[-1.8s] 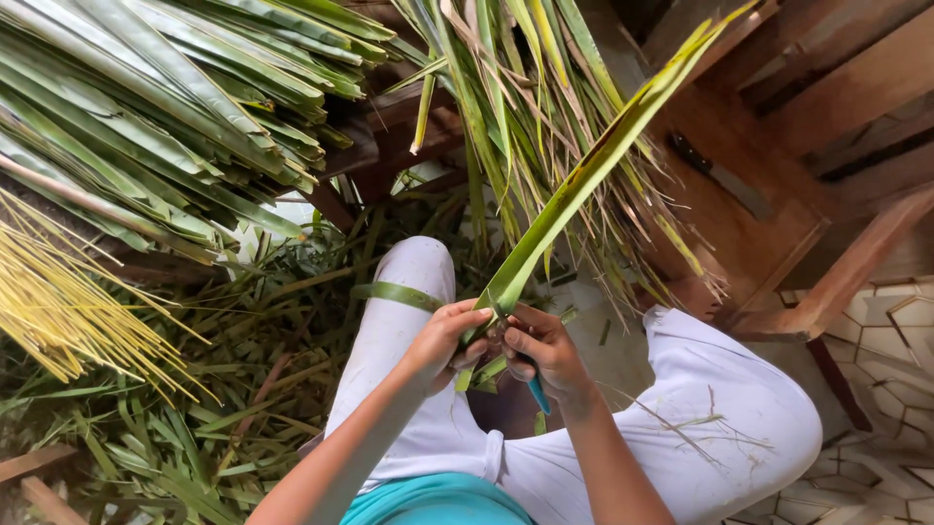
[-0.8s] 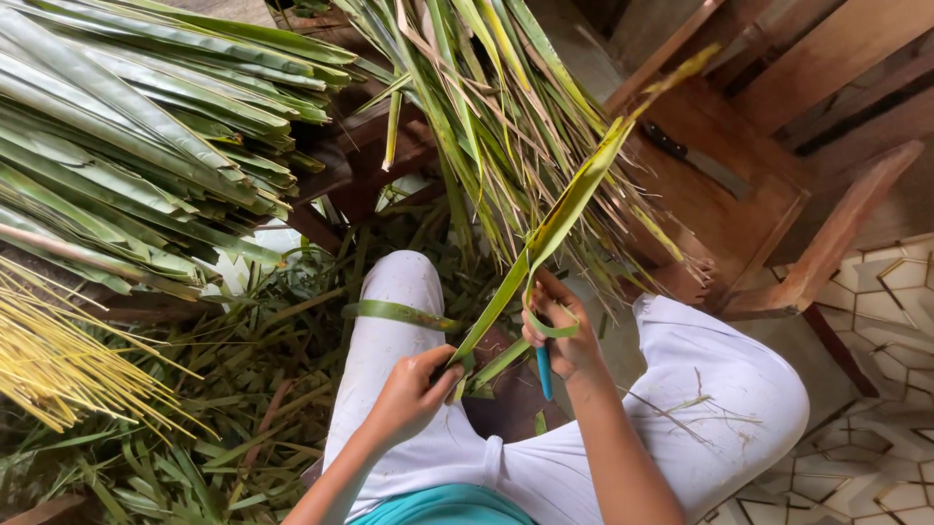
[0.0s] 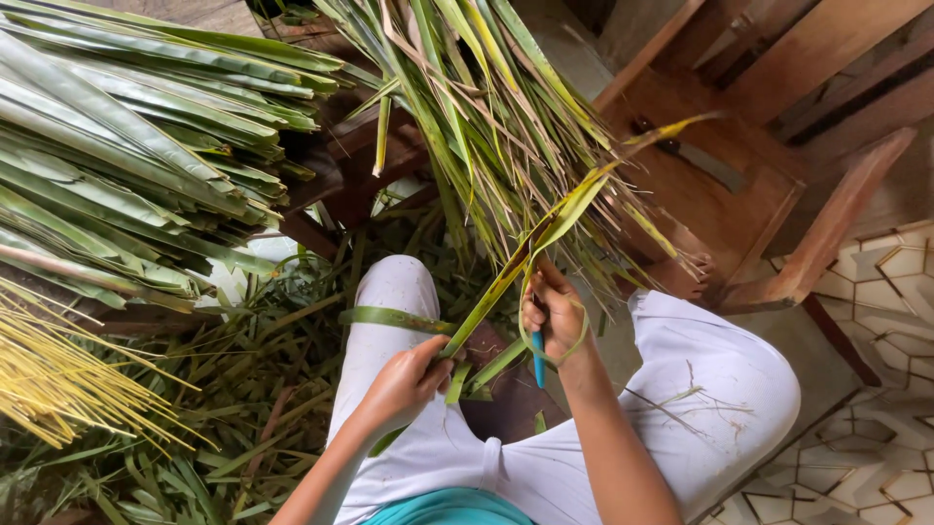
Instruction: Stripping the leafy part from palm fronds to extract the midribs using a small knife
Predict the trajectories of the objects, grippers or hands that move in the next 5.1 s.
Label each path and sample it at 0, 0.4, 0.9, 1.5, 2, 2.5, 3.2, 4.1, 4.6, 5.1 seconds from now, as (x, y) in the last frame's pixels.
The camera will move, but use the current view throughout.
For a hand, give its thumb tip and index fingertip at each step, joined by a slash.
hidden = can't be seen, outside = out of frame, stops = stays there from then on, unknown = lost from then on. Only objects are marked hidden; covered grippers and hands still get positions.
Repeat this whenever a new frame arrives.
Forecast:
small blue-handled knife: (536, 338) (537, 344) (527, 346) (539, 332) (568, 318) (597, 312) (515, 346) (505, 350) (513, 348) (512, 345)
palm leaflet with yellow midrib: (528, 251) (524, 263) (520, 255) (528, 262) (530, 246) (520, 231) (516, 247) (510, 257) (503, 264) (497, 277)
left hand: (448, 367)/(452, 360) (461, 359)/(460, 360) (470, 338)/(473, 339) (475, 342)/(485, 314) (471, 302)/(485, 281) (475, 276)/(476, 257) (479, 287)/(484, 265) (471, 293)/(475, 280) (452, 321)/(463, 302) (451, 341)/(455, 308)
right hand: (536, 280)/(532, 255) (540, 278)/(529, 268) (529, 283)/(521, 268) (545, 272)/(542, 244) (564, 263)/(583, 226) (599, 264)/(610, 226) (494, 295)/(489, 264) (490, 300)/(487, 265) (503, 288)/(497, 259) (508, 289)/(506, 258)

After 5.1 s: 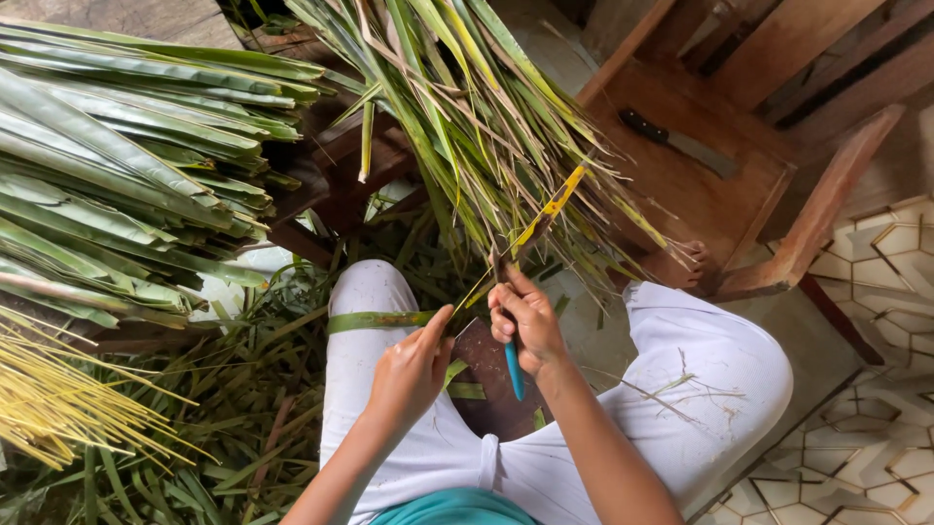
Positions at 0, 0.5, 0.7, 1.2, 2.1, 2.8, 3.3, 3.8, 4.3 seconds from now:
small blue-handled knife: (508, 344) (497, 352) (493, 355) (499, 341) (537, 307) (555, 321) (543, 326) (517, 351) (507, 354)
palm leaflet with yellow midrib: (489, 277) (482, 279) (476, 281) (476, 296) (462, 313) (403, 298) (454, 264) (487, 270) (483, 266)
left hand: (446, 343)/(448, 310) (445, 336)/(459, 317) (439, 350)/(454, 326) (425, 384)/(444, 353) (353, 431)/(375, 402) (354, 376)/(368, 359) (424, 309)/(442, 305) (443, 322)/(459, 319) (445, 327)/(456, 310)
right hand: (501, 289)/(498, 258) (484, 295)/(477, 266) (480, 299)/(473, 270) (494, 291)/(490, 285) (544, 262)/(544, 233) (531, 308)/(521, 274) (518, 275)/(515, 239) (495, 301)/(487, 259) (486, 306)/(474, 267)

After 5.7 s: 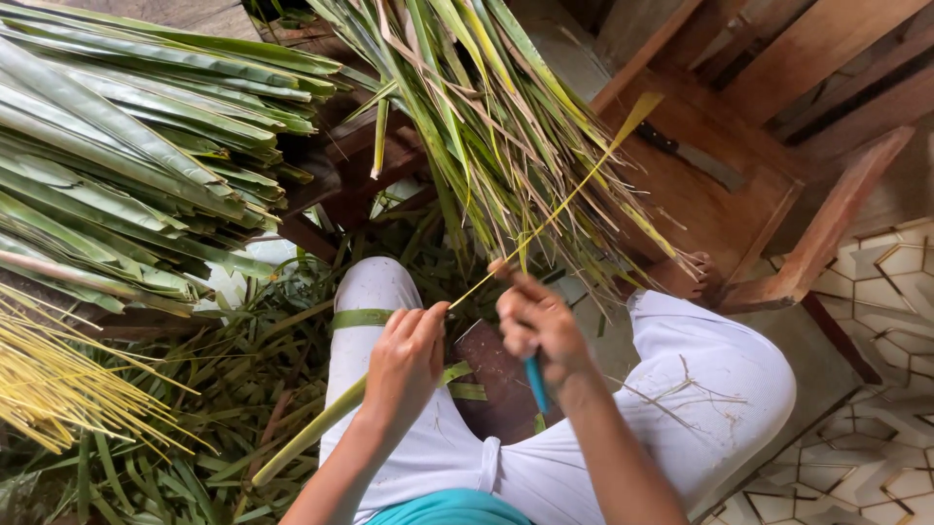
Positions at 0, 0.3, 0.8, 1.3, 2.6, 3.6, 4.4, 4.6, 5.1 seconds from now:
small blue-handled knife: (528, 359) (511, 367) (530, 337) (542, 338) (504, 373) (539, 344) (533, 351) (530, 358) (527, 364)
palm leaflet with yellow midrib: (489, 276) (488, 268) (490, 272) (496, 272) (468, 288) (480, 285) (496, 271) (492, 277) (485, 284)
left hand: (439, 325)/(450, 305) (437, 324)/(447, 305) (438, 339)/(446, 321) (423, 354)/(435, 331) (422, 355)/(434, 328) (398, 373)/(420, 339) (442, 357)/(446, 326) (452, 324)/(466, 313) (439, 333)/(455, 328)
right hand: (509, 297)/(497, 259) (485, 317)/(474, 277) (520, 280)/(516, 243) (531, 278)/(519, 240) (474, 327)/(458, 289) (523, 287)/(508, 251) (515, 300)/(499, 261) (511, 304)/(497, 266) (505, 309)/(495, 274)

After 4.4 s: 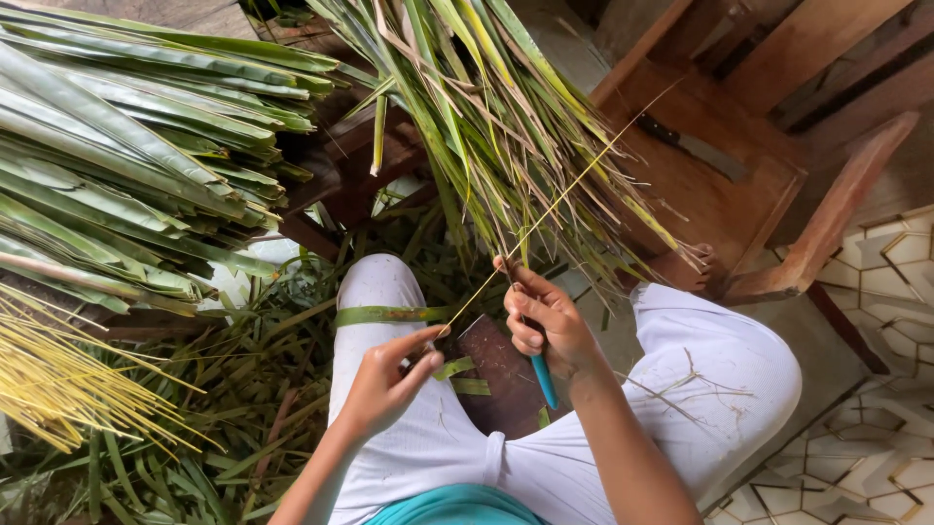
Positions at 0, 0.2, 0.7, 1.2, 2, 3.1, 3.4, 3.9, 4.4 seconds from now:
small blue-handled knife: (534, 351) (531, 358) (527, 364) (507, 378) (529, 359) (552, 337) (533, 361) (523, 362) (535, 354)
palm leaflet with yellow midrib: (496, 271) (492, 277) (485, 284) (471, 295) (472, 302) (473, 305) (461, 299) (467, 306) (460, 317)
left hand: (442, 357)/(446, 326) (453, 325)/(467, 313) (440, 333)/(455, 328) (430, 342)/(449, 341) (411, 359)/(432, 363) (420, 358)/(433, 345) (421, 343)/(432, 334) (422, 353)/(435, 345) (409, 372)/(422, 361)
right hand: (516, 300)/(499, 261) (512, 304)/(498, 266) (506, 309)/(495, 274) (477, 335)/(461, 291) (505, 301)/(492, 270) (540, 278)/(530, 246) (515, 303)/(500, 258) (501, 311)/(484, 279) (513, 306)/(497, 274)

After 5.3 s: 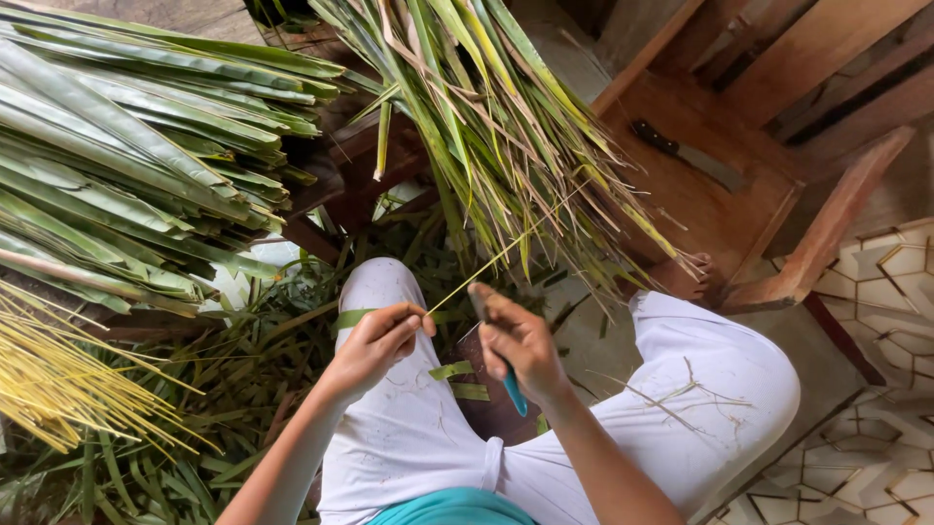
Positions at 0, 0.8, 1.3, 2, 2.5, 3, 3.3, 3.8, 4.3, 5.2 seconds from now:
small blue-handled knife: (504, 367) (538, 350) (550, 342) (571, 340) (560, 329) (521, 360) (547, 339) (591, 308) (504, 366) (502, 349)
palm leaflet with yellow midrib: (463, 286) (456, 313) (414, 310) (413, 289) (505, 273) (516, 256) (527, 259) (570, 249) (556, 204) (582, 225)
left hand: (414, 320)/(433, 328) (398, 351)/(411, 365) (358, 355)/(371, 366) (372, 326)/(390, 331) (432, 327)/(439, 322) (452, 316)/(455, 320) (431, 332)/(427, 278) (412, 343)/(414, 328) (451, 311)/(447, 330) (456, 324)/(462, 320)
right hand: (484, 329)/(475, 287) (520, 302)/(508, 267) (540, 289)/(528, 243) (563, 281)/(564, 231) (559, 272)/(554, 231) (497, 312)/(486, 270) (537, 286)/(525, 246) (607, 260)/(598, 219) (474, 332)/(472, 284) (479, 314)/(471, 303)

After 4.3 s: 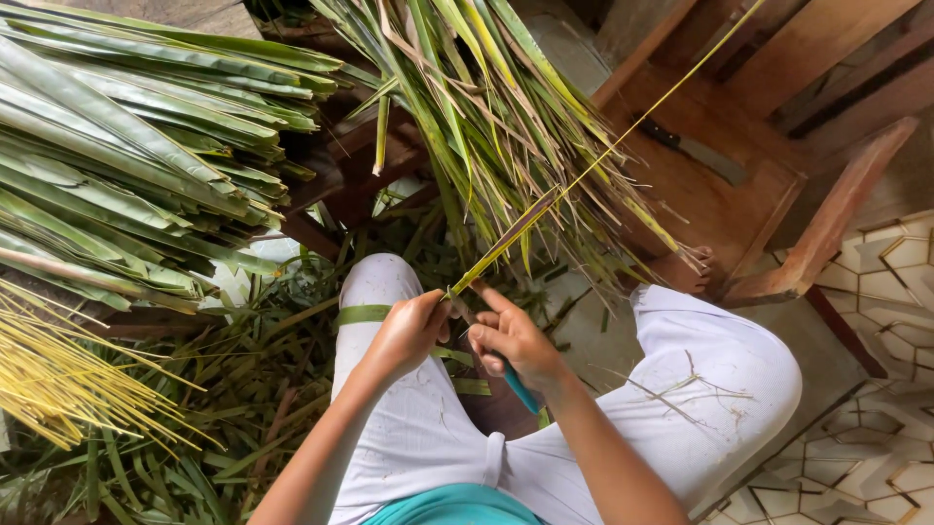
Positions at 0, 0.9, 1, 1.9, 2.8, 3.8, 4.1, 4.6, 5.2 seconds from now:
small blue-handled knife: (502, 365) (500, 347) (500, 347) (530, 333) (492, 371) (535, 340) (494, 373) (490, 379) (502, 365)
palm leaflet with yellow midrib: (555, 201) (581, 222) (581, 220) (538, 199) (538, 242) (538, 239) (542, 221) (541, 243) (526, 233)
left hand: (449, 309)/(445, 328) (454, 322)/(460, 319) (457, 325)/(460, 321) (422, 321)/(430, 312) (439, 322)/(444, 289) (433, 330)/(437, 343) (440, 325)/(447, 317) (436, 328)/(443, 304) (423, 330)/(435, 310)
right hand: (472, 330)/(470, 282) (477, 312)/(469, 301) (479, 309)/(468, 303) (517, 275)/(530, 236) (469, 323)/(456, 289) (520, 282)/(507, 253) (470, 324)/(454, 295) (464, 326)/(450, 296) (480, 311)/(466, 280)

